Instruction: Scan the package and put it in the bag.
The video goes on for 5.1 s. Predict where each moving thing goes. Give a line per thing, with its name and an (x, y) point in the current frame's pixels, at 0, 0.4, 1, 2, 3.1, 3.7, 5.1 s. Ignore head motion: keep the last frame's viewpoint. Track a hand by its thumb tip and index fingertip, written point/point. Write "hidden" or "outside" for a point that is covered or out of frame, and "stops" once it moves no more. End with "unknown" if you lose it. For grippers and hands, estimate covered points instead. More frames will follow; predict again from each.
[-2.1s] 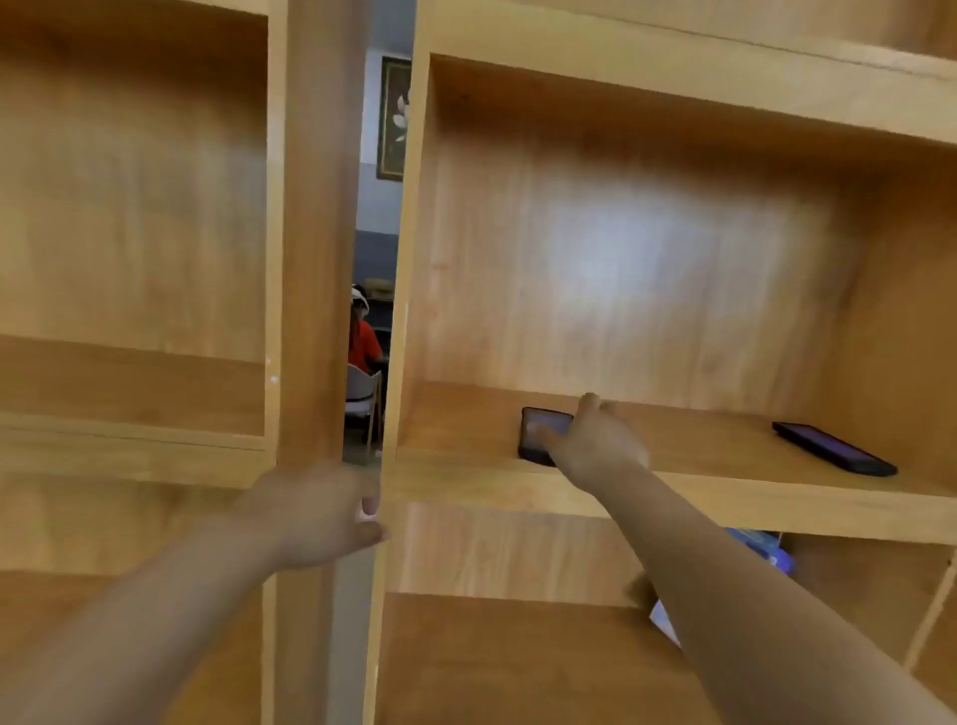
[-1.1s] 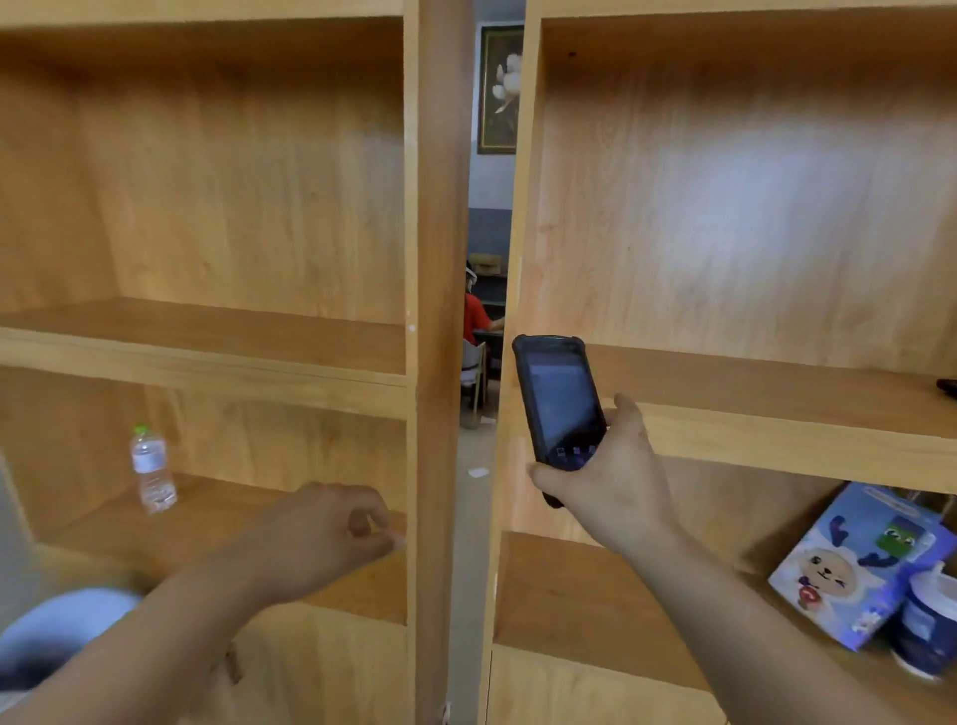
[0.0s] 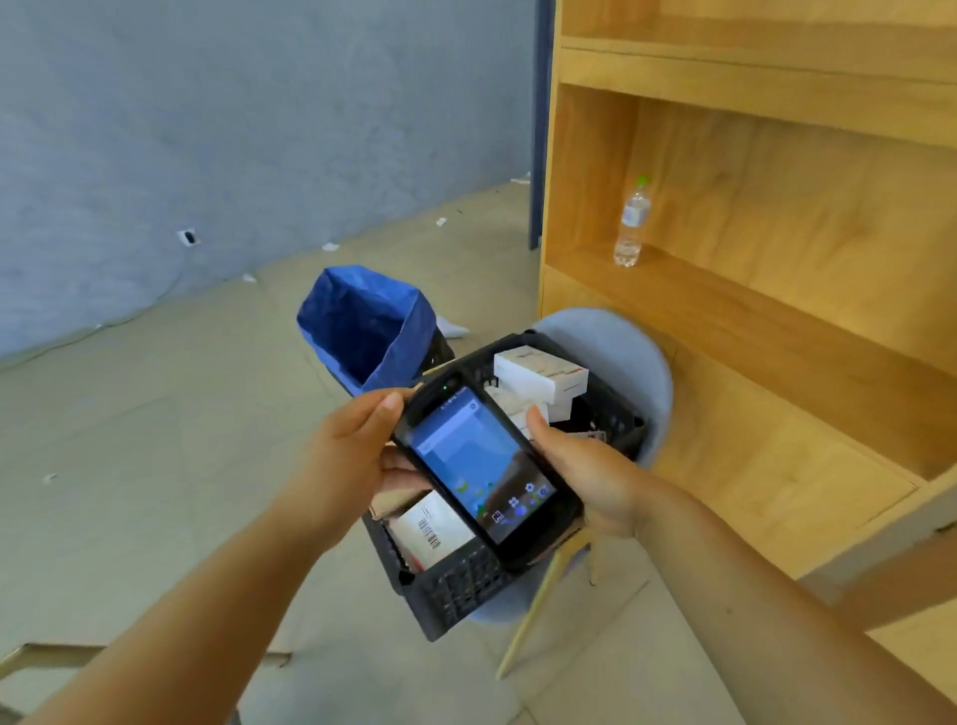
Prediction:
black handheld scanner: (484, 468) (505, 381) (468, 381) (397, 507) (417, 495) (404, 485) (352, 431)
brown cardboard box: (396, 493) (396, 493) (396, 493) (393, 449) (358, 445) (366, 429) (332, 374)
left hand: (392, 395)/(432, 399) (408, 321)/(431, 332) (389, 385)/(388, 392) (348, 473)/(382, 412) (305, 468)/(340, 425) (335, 478)/(332, 374) (311, 384)/(307, 342)
right hand: (513, 408)/(484, 457) (531, 346)/(493, 379) (482, 361)/(471, 358) (399, 491)/(390, 495) (412, 479)/(416, 485) (405, 465)/(403, 463) (330, 418)/(359, 431)

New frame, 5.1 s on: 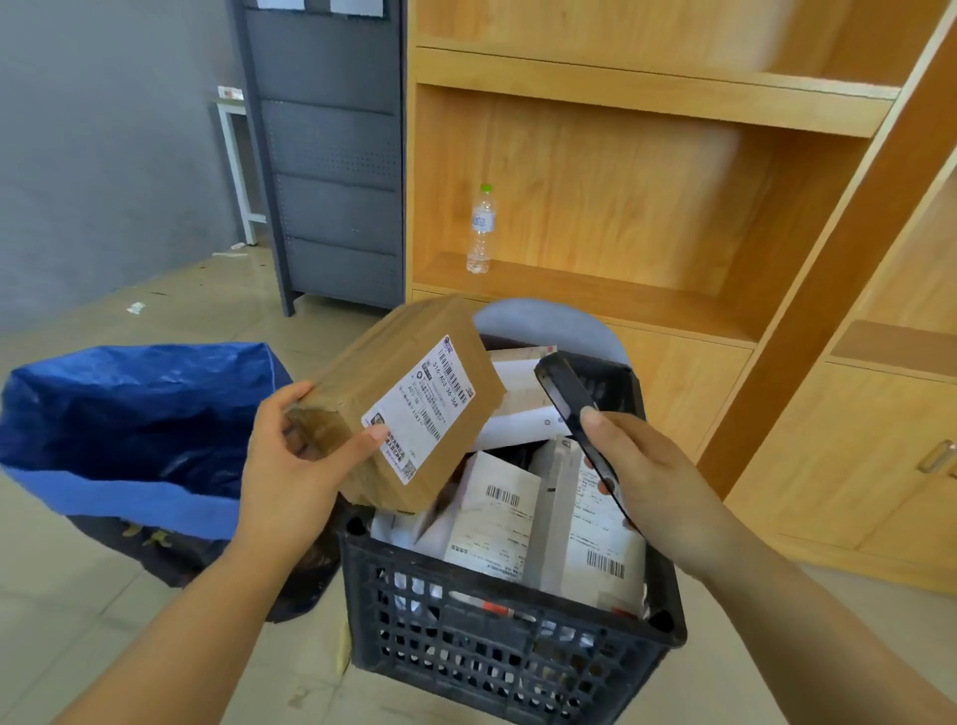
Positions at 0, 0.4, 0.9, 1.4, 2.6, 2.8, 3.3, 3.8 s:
black handheld scanner: (583, 423) (331, 332) (268, 325) (312, 329) (634, 448) (634, 452) (619, 453) (572, 456)
brown cardboard box: (401, 404) (168, 395) (174, 412) hidden hidden hidden hidden hidden
white labeled box: (487, 517) (487, 517) (487, 517) (487, 517) (489, 520) (496, 517) (501, 487) (429, 422)
left hand: (380, 432)/(315, 375) (168, 402)/(83, 371) (185, 398)/(129, 383) (222, 410)/(216, 417) (469, 528)/(466, 496) (472, 526)/(474, 484) (487, 502)/(470, 456) (415, 440)/(404, 407)
right hand: (584, 401)/(567, 430) (326, 331)/(338, 339) (259, 327)/(285, 338) (302, 327)/(325, 333) (646, 459)/(649, 462) (644, 460)/(644, 464) (634, 465)/(629, 464) (582, 454)/(578, 469)

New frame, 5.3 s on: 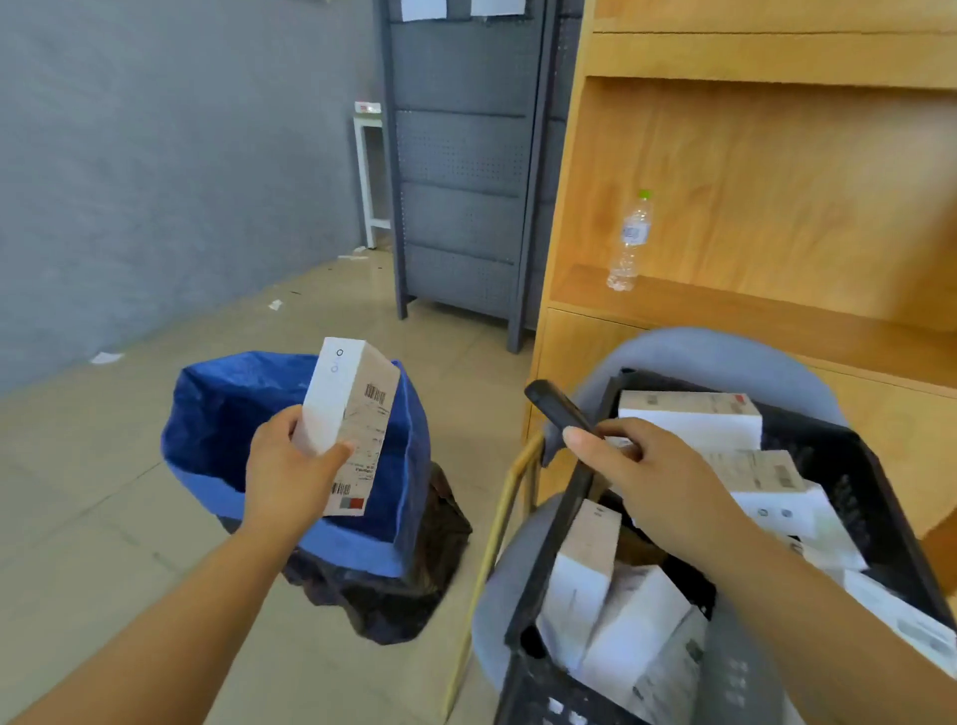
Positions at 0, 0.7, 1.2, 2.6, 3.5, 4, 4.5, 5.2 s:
black handheld scanner: (571, 420) (502, 405) (766, 531) (954, 628) (921, 631) (908, 640) (925, 670) (929, 675)
white labeled box: (579, 582) (579, 582) (579, 582) (674, 531) (671, 633) (658, 557) (662, 547) (646, 536)
left hand: (349, 440)/(325, 413) (371, 470)/(367, 472) (550, 555)/(550, 549) (659, 559)/(617, 494) (669, 659)/(659, 625) (668, 571)/(665, 556) (676, 594)/(644, 519) (659, 575)/(628, 507)
right hand: (576, 427)/(580, 448) (496, 410)/(515, 410) (776, 553)/(782, 563) outside/(942, 643) outside/(925, 642) (943, 672)/(916, 666) outside/(933, 674) outside/(933, 691)

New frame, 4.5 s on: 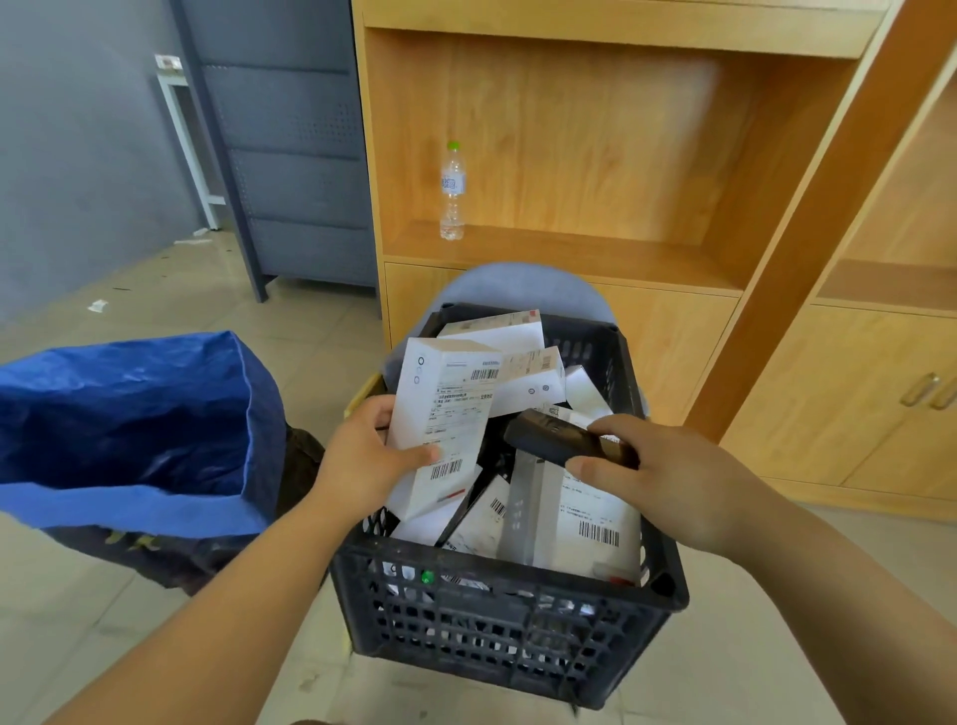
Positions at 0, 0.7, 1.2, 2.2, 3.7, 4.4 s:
black handheld scanner: (562, 441) (566, 444) (576, 441) (597, 430) (298, 328) (555, 359)
white labeled box: (443, 425) (429, 418) (426, 417) (422, 416) hidden hidden
left hand: (442, 450)/(418, 402) (428, 439)/(402, 395) (425, 436)/(402, 392) (419, 435)/(394, 390) (215, 424)/(205, 425) (463, 441)/(455, 435)
right hand: (566, 456)/(576, 446) (572, 455)/(579, 457) (577, 451)/(589, 452) (596, 441)/(610, 451) (293, 330)/(314, 332) (563, 374)/(570, 375)

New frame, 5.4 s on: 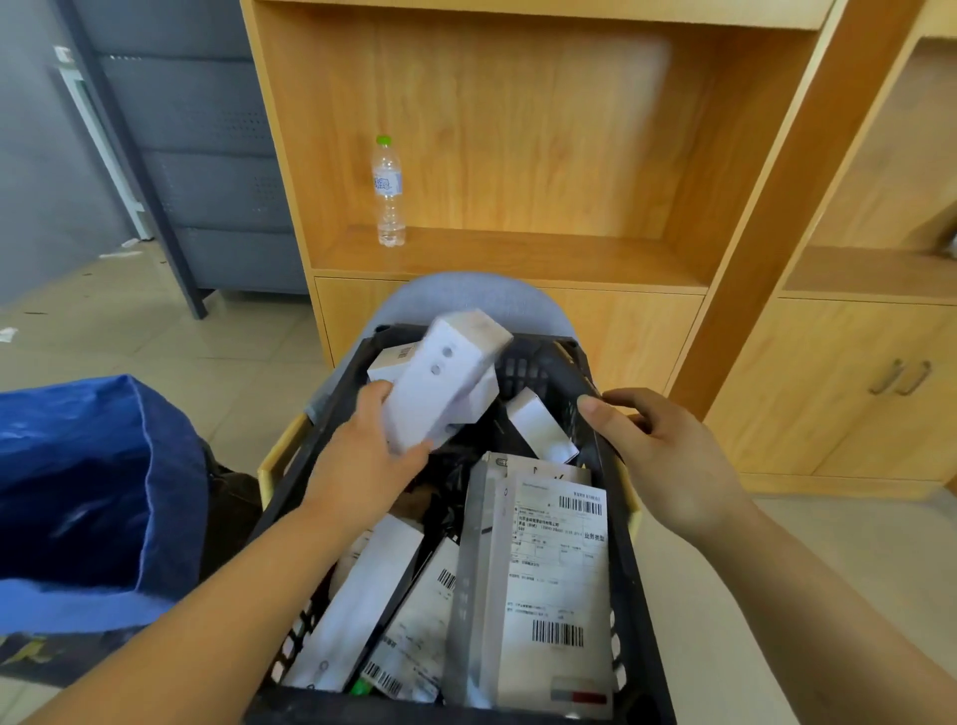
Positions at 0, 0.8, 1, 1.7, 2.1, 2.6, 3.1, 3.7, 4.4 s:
black handheld scanner: (576, 389) (592, 545) (598, 542) (543, 496) (539, 508) (566, 553) (509, 494) (465, 520) (164, 408)
white labeled box: (441, 381) (340, 472) (393, 501) (396, 531) (392, 564) (345, 489) (343, 478) (213, 448) outside
left hand: (428, 439)/(391, 384) (333, 527)/(300, 469) (345, 576)/(363, 504) (386, 554)/(390, 489) (391, 589)/(380, 514) (323, 471)/(323, 450) (334, 479)/(306, 438) (204, 458)/(161, 422) outside
right hand: (587, 395)/(589, 403) (569, 479)/(567, 553) (579, 477)/(580, 546) (535, 468)/(527, 499) (526, 484)/(527, 517) (547, 495)/(535, 560) (510, 511)/(535, 535) (443, 442)/(439, 548) (125, 431)/(197, 377)

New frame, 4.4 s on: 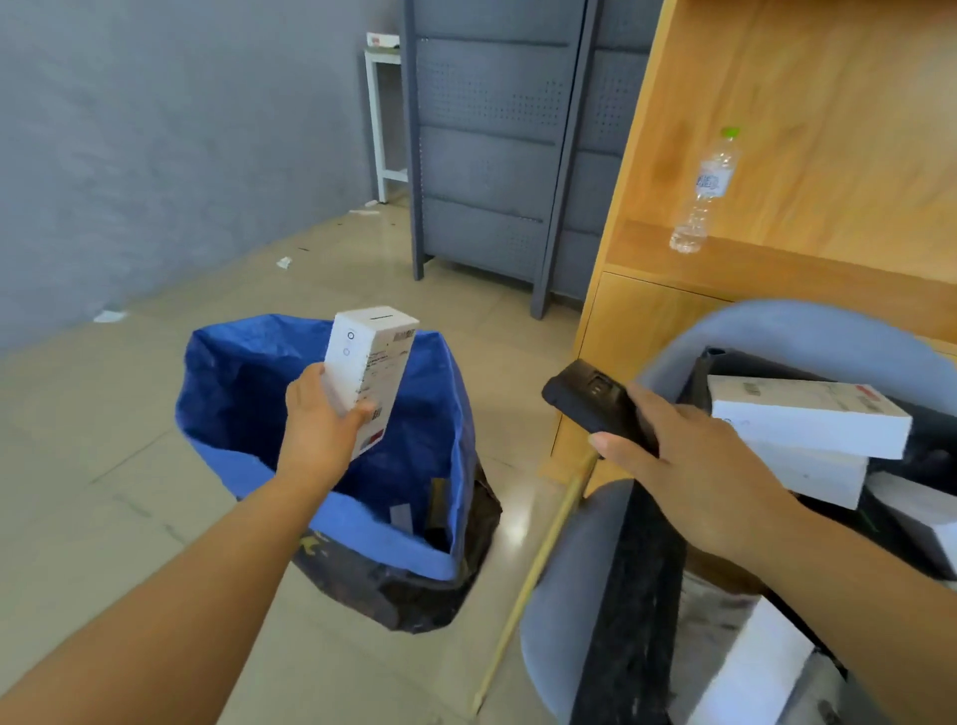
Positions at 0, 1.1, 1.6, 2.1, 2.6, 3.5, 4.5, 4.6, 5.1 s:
black handheld scanner: (601, 408) outside outside outside outside outside (673, 447) (678, 441) outside
white labeled box: outside outside outside outside outside outside (383, 398) (400, 441) hidden
left hand: (372, 405)/(329, 372) outside/(921, 703) outside outside (926, 713)/(903, 624) (907, 705)/(891, 598) (376, 392)/(344, 399) (412, 434)/(393, 438) (656, 534)/(650, 535)
right hand: (595, 431)/(611, 377) outside outside outside outside outside (688, 478)/(664, 412) (686, 465)/(678, 407) outside

